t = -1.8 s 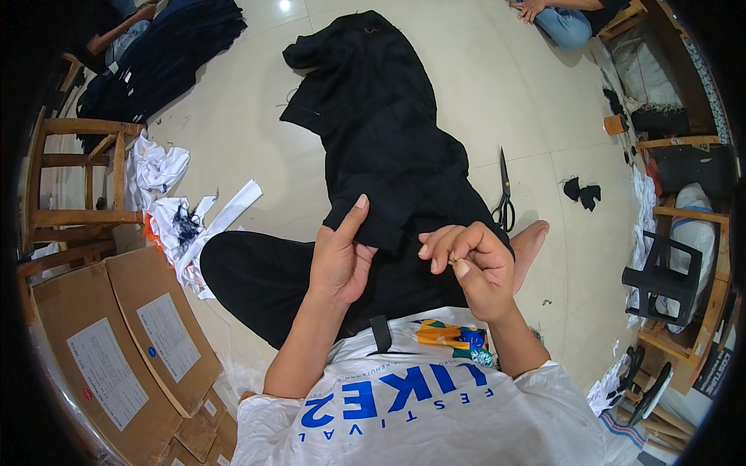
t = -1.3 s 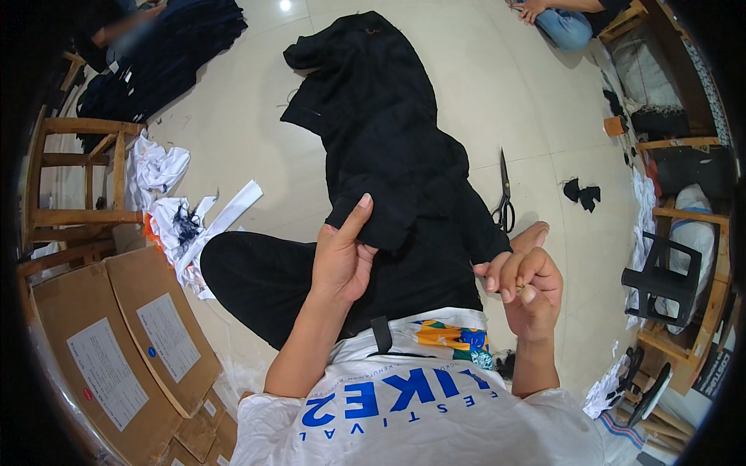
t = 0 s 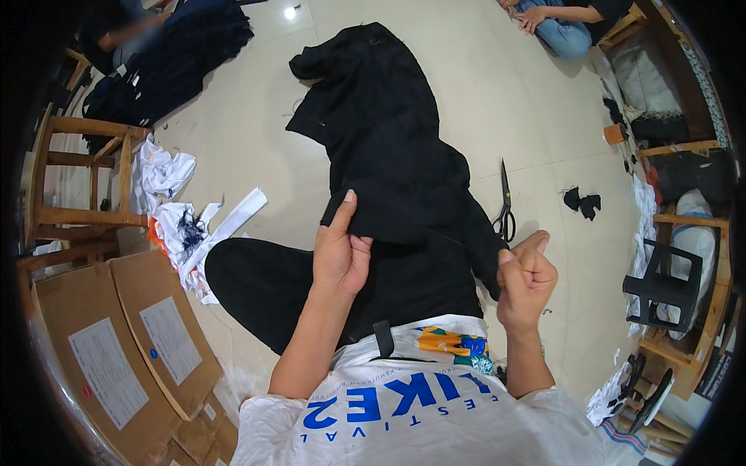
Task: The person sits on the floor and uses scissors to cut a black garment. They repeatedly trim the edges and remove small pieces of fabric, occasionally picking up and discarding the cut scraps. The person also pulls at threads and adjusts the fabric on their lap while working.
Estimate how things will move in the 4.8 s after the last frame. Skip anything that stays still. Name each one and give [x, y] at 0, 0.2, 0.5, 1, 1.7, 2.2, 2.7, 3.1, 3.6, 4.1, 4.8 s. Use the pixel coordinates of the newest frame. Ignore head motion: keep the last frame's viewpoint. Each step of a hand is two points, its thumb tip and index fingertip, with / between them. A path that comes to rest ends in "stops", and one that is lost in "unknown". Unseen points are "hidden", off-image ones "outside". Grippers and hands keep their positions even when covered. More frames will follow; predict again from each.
black garment: [382, 142] [381, 140] [384, 141] [386, 141] [382, 122] [382, 127] [381, 122] [375, 119] [334, 90] [355, 113] [349, 148]
left hand: [350, 194]/[355, 188] [346, 190]/[349, 183] [362, 202]/[370, 197] [357, 199]/[366, 196] [381, 191]/[375, 176] [356, 199]/[347, 179] [347, 182]/[339, 154] [304, 160]/[322, 146] [154, 144]/[188, 116] [189, 143]/[203, 135] [215, 191]/[233, 173]
right hand: [503, 254]/[525, 286] [571, 251]/[575, 280] [587, 221]/[581, 227] [465, 238]/[483, 251] [613, 217]/[612, 228] [449, 242]/[456, 236] [518, 228]/[507, 240] [559, 200]/[558, 223] [601, 187]/[598, 181] [487, 206]/[501, 216] [576, 266]/[581, 280]

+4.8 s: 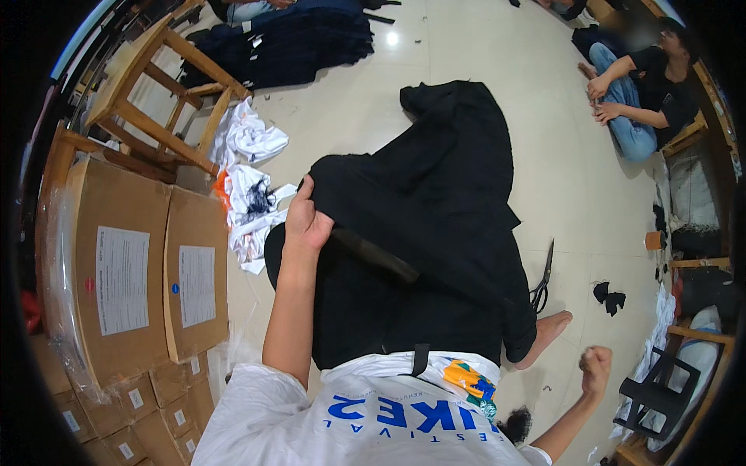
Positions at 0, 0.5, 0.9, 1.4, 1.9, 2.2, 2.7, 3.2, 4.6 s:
black garment: [437, 186] [437, 190] [446, 197] [457, 188] [451, 187] [450, 189] [460, 193] [464, 190] [441, 202]
left hand: [307, 175]/[330, 167] [319, 181]/[342, 174] [377, 217]/[387, 228] [400, 227]/[413, 229] [417, 242]/[425, 242] [414, 251]/[424, 249] [442, 261]/[449, 263] [432, 250]/[442, 248] [394, 236]/[403, 229]
right hand: [589, 348]/[589, 362] [609, 395]/[605, 392] [551, 322]/[554, 316] [489, 306]/[489, 315] [548, 293]/[530, 303] [523, 277]/[515, 280] [476, 299]/[491, 318] [489, 321]/[509, 345] [547, 307]/[558, 327]

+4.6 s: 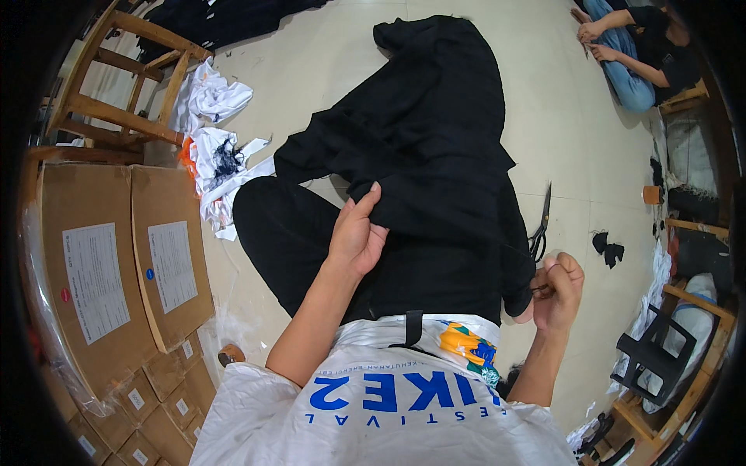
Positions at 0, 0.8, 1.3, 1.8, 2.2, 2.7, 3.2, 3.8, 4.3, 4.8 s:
black garment: [425, 140] [424, 139] [434, 145] [430, 139] [422, 124] [418, 126] [432, 143] [425, 144] [419, 134] [416, 113]
left hand: [373, 181]/[383, 173] [315, 157]/[326, 147] [361, 173]/[373, 165] [334, 166]/[355, 155] [317, 155]/[333, 147] [257, 148]/[270, 140] [342, 172]/[361, 166] [288, 177]/[302, 169] [309, 175]/[324, 169] [244, 144]/[251, 133]
right hand: [552, 259]/[564, 283] [664, 324]/[661, 327] [589, 273]/[594, 275] [551, 231]/[537, 237] [544, 200]/[539, 215] [583, 236]/[586, 257] [633, 278]/[632, 280] [535, 241]/[526, 247] [582, 221]/[577, 223] [555, 218]/[564, 242]

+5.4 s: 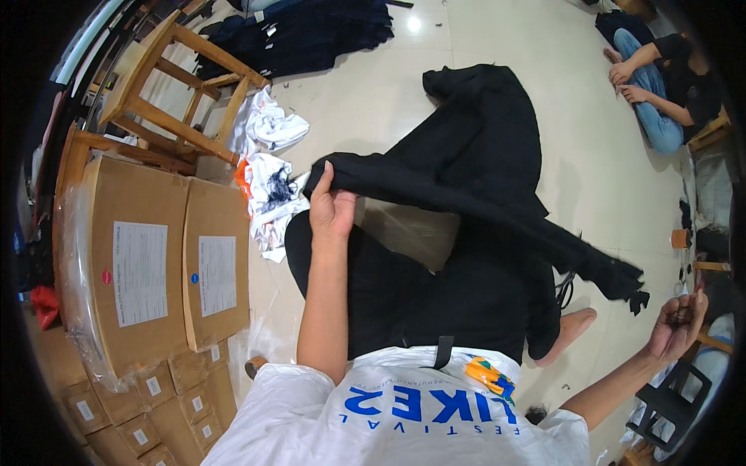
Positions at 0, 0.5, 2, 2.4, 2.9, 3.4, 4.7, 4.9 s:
black garment: [472, 163] [449, 165] [451, 211] [434, 210] [432, 199] [433, 184] [463, 193] [467, 191]
left hand: [330, 163]/[330, 159] [233, 171]/[245, 164] [261, 209]/[269, 206] [245, 210]/[256, 205] [222, 197]/[236, 189] [251, 185]/[266, 179] [421, 288]/[431, 261] [430, 266]/[437, 261]
right hand: [697, 298]/[699, 289] [674, 290]/[675, 314] [577, 280]/[564, 286] [584, 268]/[575, 276] [695, 349]/[695, 341] [688, 330]/[684, 322] [512, 323]/[518, 306] [542, 314]/[536, 317]

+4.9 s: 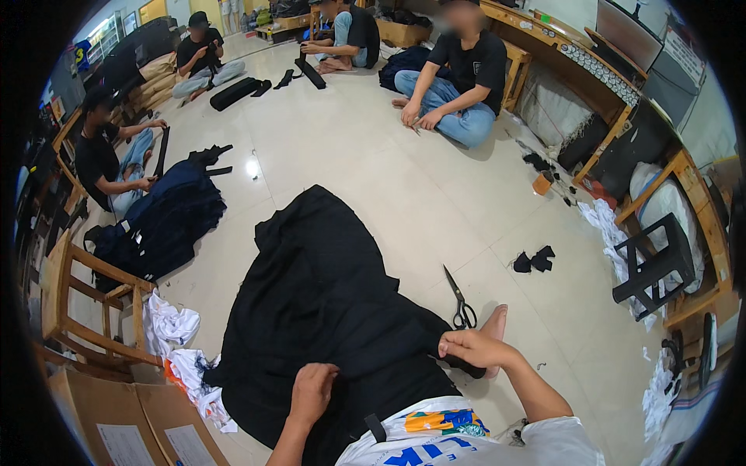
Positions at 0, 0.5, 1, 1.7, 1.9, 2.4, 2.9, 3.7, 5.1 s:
black garment: [321, 309] [320, 309] [307, 306] [303, 299] [290, 309] [292, 307] [304, 299] [315, 301] [289, 321]
left hand: [333, 375]/[334, 369] [335, 366]/[347, 374] [316, 366]/[324, 361] [333, 340]/[366, 339] [342, 346]/[397, 368] [326, 346]/[354, 354] [317, 360]/[332, 353] [308, 358]/[319, 355] [324, 367]/[338, 365]
right hand: [441, 349]/[442, 354] [431, 311]/[429, 324] [422, 306]/[419, 306] [374, 342]/[384, 342] [375, 348]/[386, 346] [377, 347]/[396, 347] [361, 360]/[381, 363] [363, 377]/[392, 385] [368, 404]/[399, 401]

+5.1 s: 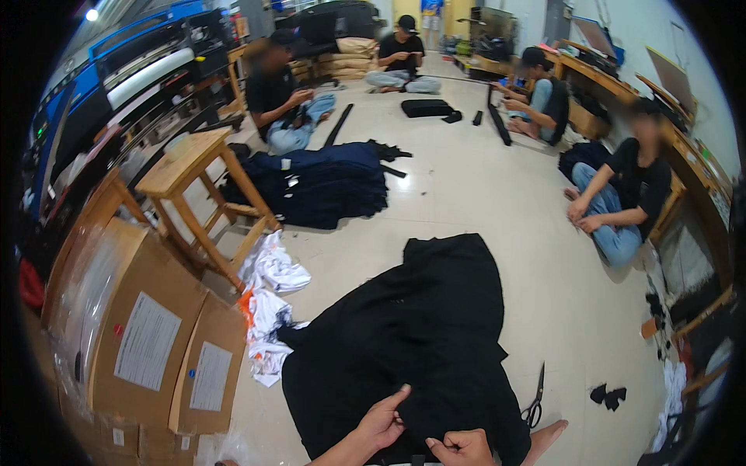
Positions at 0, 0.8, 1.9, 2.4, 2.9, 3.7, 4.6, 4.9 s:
black garment: [408, 338] [398, 338] [427, 338] [421, 343] [420, 343] [426, 339] [433, 339] [434, 330]
left hand: [403, 390]/[415, 395] [388, 370]/[397, 368] [370, 349]/[382, 345] [383, 378]/[391, 387] [367, 383]/[361, 393] [349, 360]/[352, 360] [329, 348]/[324, 371] [274, 321]/[289, 315]
right hand: [431, 441]/[456, 453] [472, 424]/[496, 439] [534, 399]/[551, 414] [531, 414]/[558, 428] [527, 428]/[557, 436] [560, 400]/[576, 414] [604, 386]/[617, 399] [587, 386]/[598, 399]

